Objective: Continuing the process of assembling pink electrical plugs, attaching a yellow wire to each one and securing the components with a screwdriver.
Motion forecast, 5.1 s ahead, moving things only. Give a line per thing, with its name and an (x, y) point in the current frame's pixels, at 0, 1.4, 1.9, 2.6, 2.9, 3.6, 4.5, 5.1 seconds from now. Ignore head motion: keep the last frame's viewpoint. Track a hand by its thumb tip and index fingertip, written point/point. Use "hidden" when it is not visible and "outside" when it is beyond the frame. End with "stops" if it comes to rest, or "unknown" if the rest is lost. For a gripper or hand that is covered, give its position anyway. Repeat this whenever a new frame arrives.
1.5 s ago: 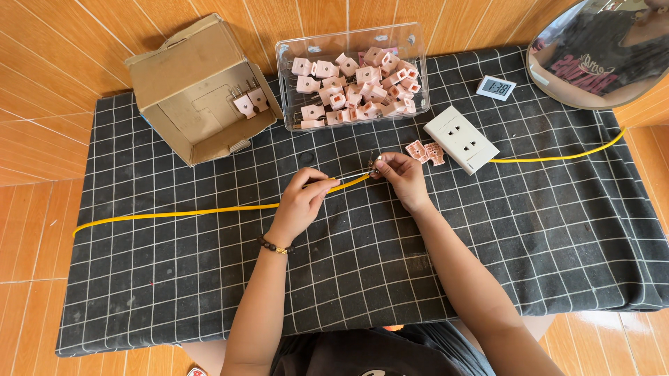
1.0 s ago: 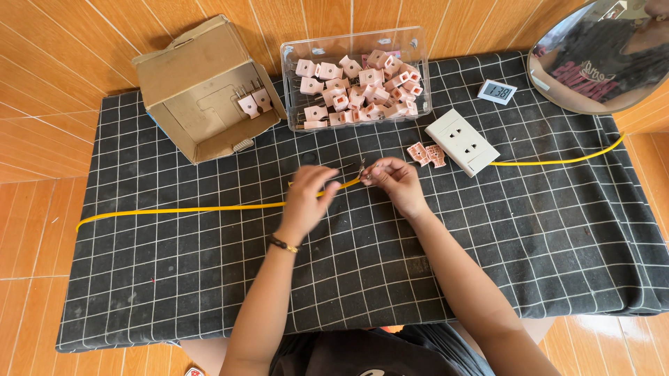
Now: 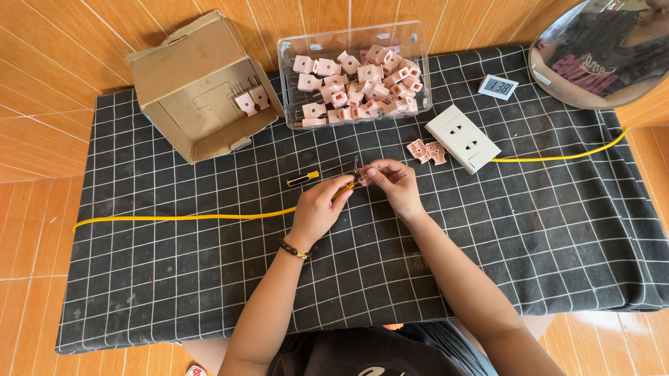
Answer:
yellow wire with metal prongs: (217, 216) (216, 214) (216, 216) (220, 220) (221, 222) (222, 223) (225, 219) (225, 227)
pink plug base half: (435, 153) (435, 153) (435, 153) (412, 157) (403, 156) (369, 171) (373, 171) (363, 178)
right hand: (368, 167)/(366, 166) outside/(211, 366) (384, 176)/(407, 150) (410, 163)/(428, 140) (397, 161)/(398, 153) (366, 177)/(362, 161) (375, 164)/(368, 157) (360, 178)/(352, 167)

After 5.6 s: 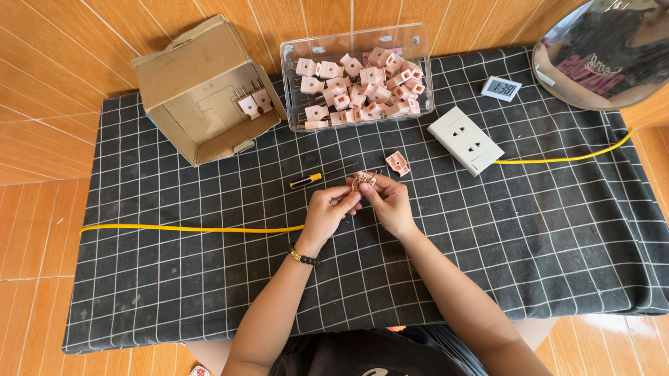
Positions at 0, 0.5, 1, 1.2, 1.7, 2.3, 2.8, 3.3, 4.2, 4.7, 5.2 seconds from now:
pink plug base half: (364, 181) (363, 179) (354, 188) (353, 190) (354, 194) (360, 183) (363, 180) (359, 181) (356, 184) (355, 189) (354, 192)
pink plug cover half: (398, 163) (398, 163) (398, 163) (398, 163) (398, 163) (398, 163) (398, 163) (412, 157) (380, 184) (365, 179) (359, 187)
left hand: (360, 193)/(360, 187) (356, 192)/(348, 188) (345, 185)/(350, 179) (347, 186)/(352, 180) (346, 186)/(354, 178) (352, 196)/(357, 194) (356, 194)/(361, 195) (406, 175)/(403, 172) (362, 189)/(361, 174) (353, 197)/(360, 182) (350, 199)/(360, 184)
right hand: (358, 185)/(352, 171) (355, 182)/(352, 172) (344, 194)/(341, 185) (343, 197)/(340, 188) (344, 201)/(341, 190) (350, 182)/(347, 175) (356, 177)/(349, 171) (372, 171)/(378, 164) (346, 187)/(346, 180) (351, 184)/(346, 174) (351, 187)/(346, 178)

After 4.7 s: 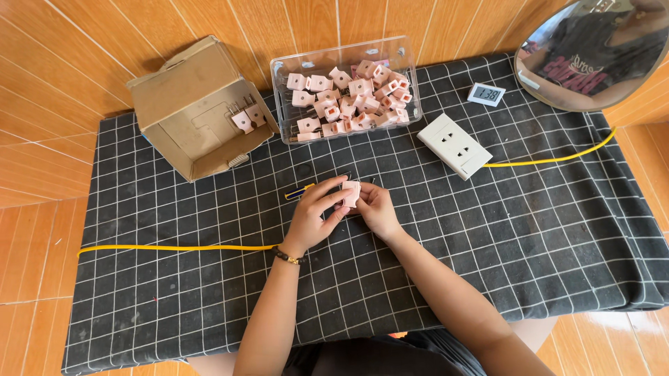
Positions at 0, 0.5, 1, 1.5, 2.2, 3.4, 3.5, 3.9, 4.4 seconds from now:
yellow wire with metal prongs: (224, 248) (224, 249) (223, 248) (224, 244) (225, 248) (226, 261) stops
pink plug base half: (350, 198) (349, 201) (349, 196) (351, 197) (345, 201) (338, 210) stops
pink plug cover half: (350, 192) (350, 196) (349, 193) (351, 195) (345, 199) (338, 208) (338, 208) (338, 212) (340, 213)
small dark screw: (373, 181) (373, 181) (373, 181) (373, 181) (373, 181) (371, 180) (366, 179) (339, 206) hidden
left hand: (347, 206)/(353, 192) (345, 208)/(354, 193) (342, 209)/(351, 193) (345, 212)/(346, 184) (346, 195)/(338, 188) (341, 194)/(337, 215) stops
right hand: (346, 193)/(341, 184) (347, 196)/(341, 187) (345, 202)/(339, 186) (340, 202)/(339, 187) (336, 209)/(336, 180) (374, 180)/(375, 176) (367, 182)/(369, 178) (339, 208)/(341, 201) (336, 210)/(341, 200)

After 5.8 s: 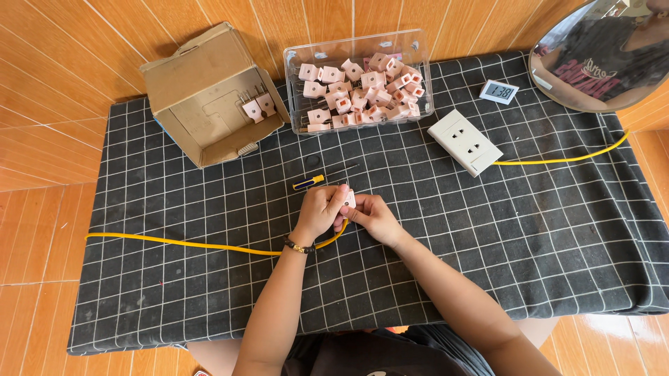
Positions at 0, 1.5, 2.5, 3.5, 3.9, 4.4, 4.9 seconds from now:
yellow and black screwdriver: (316, 180) (337, 193) (343, 183) (348, 180) (349, 179) (340, 183) (337, 183)
yellow wire with metal prongs: (232, 249) (236, 219) stops
pink plug base half: (349, 202) (387, 163) (383, 166) stops
pink plug cover half: (348, 200) (383, 161) (378, 166) stops
small dark screw: (347, 203) (382, 163) hidden hidden hidden hidden hidden
left hand: (345, 181)/(339, 211) (345, 191)/(346, 185) (339, 188)/(340, 184) (339, 189)/(347, 177) (339, 188)/(347, 171) (340, 185)/(336, 170) (341, 186)/(331, 163)
right hand: (335, 208)/(331, 212) (376, 167)/(373, 166) (376, 174)/(384, 183) stops

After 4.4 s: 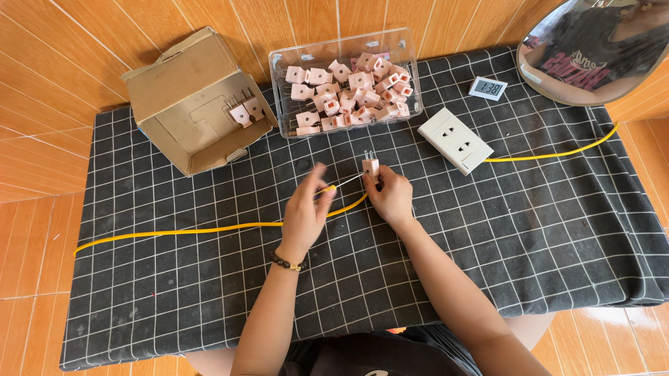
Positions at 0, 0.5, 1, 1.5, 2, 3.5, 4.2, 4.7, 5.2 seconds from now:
yellow and black screwdriver: (330, 189) (328, 189) (330, 189) (329, 190) (330, 189) (305, 182) (294, 186) stops
yellow wire with metal prongs: (228, 228) (228, 227) (228, 227) (228, 227) (228, 227) (227, 218) (226, 224) (226, 249) (225, 253)
pink plug base half: (373, 168) (374, 168) (373, 169) (374, 169) (375, 167) (380, 163) (383, 184) (363, 191) (357, 190)
pink plug cover half: (368, 168) (367, 168) (367, 169) (367, 169) (369, 167) (376, 161) (381, 182) (361, 190) (354, 189)
white socket box with yellow cord: (456, 141) (456, 141) (456, 141) (456, 141) (456, 141) (456, 141) (456, 141) (456, 141) (439, 149)
left hand: (331, 190)/(327, 175) (332, 191)/(321, 168) (325, 188)/(320, 170) (323, 188)/(318, 167) (324, 186)/(322, 175) (306, 185)/(306, 175) (368, 207)/(364, 180) (360, 204)/(363, 190) (356, 200)/(350, 183)
right hand: (367, 176)/(376, 186) (366, 176)/(376, 186) (367, 176)/(375, 186) (367, 176)/(375, 184) (368, 176)/(374, 169) (370, 166)/(373, 159) (397, 158)/(373, 177) (418, 152)/(418, 143) (425, 160)/(431, 154)

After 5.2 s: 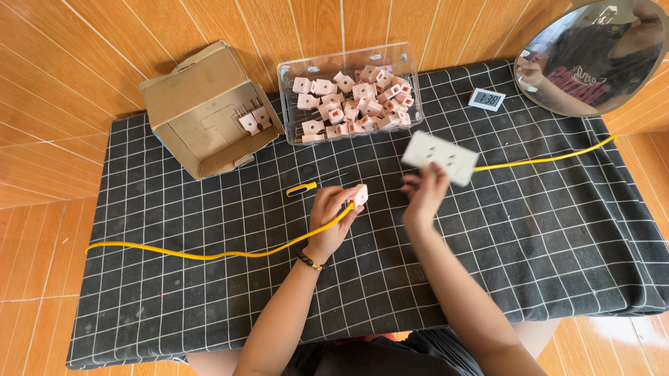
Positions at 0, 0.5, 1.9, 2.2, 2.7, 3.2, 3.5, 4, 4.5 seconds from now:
yellow wire with metal prongs: (232, 254) (215, 228) stops
pink plug base half: (360, 195) (344, 193) stops
pink plug cover half: (358, 194) (343, 191) stops
white socket box with yellow cord: (440, 158) (360, 196) (364, 197) (361, 196) stops
left hand: (359, 205)/(354, 189) (351, 199)/(342, 191) (354, 198)/(346, 186) (359, 213)/(347, 181) (355, 221)/(343, 174) (355, 219)/(342, 172) (356, 219)/(340, 169) (356, 219)/(341, 171) (355, 220)/(345, 177)
right hand: (426, 168)/(433, 163) (355, 222)/(357, 214) (359, 200)/(376, 159) (355, 217)/(365, 164) (355, 216)/(359, 172) (355, 215)/(361, 166) (355, 216)/(362, 167) (355, 215)/(361, 167) (355, 214)/(358, 175)

